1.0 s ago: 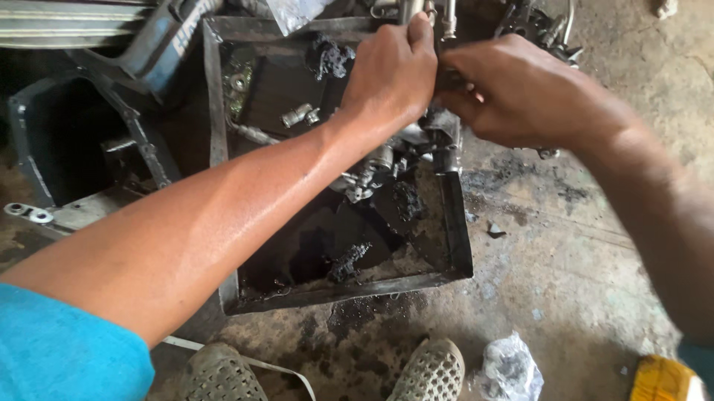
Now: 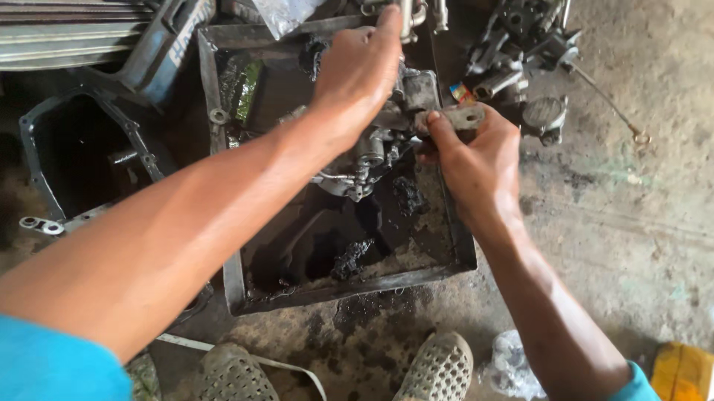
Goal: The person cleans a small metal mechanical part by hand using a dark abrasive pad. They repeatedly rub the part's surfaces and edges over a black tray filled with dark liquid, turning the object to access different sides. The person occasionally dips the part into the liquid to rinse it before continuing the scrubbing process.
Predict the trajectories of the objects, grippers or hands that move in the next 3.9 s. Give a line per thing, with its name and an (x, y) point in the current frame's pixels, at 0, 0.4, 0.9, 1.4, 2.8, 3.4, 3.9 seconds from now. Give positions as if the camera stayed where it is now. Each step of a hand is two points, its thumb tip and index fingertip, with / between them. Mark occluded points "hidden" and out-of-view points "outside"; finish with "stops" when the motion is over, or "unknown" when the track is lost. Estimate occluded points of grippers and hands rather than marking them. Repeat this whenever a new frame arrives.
flat metal scraper blade: (451, 119) (438, 120) (438, 120) (429, 117) (472, 108) (452, 77) (469, 87)
left hand: (390, 11)/(393, 74) (390, 29)/(394, 79) (393, 42)/(403, 91) (390, 41)/(398, 85) (387, 44)/(393, 89) (392, 43)/(392, 91) (389, 34)/(392, 78)
right hand: (432, 115)/(435, 121) (427, 113)/(422, 124) (423, 115)/(416, 132) (408, 113)/(400, 141) (464, 106)/(459, 118) (444, 105)/(449, 96) (456, 94)/(463, 81)

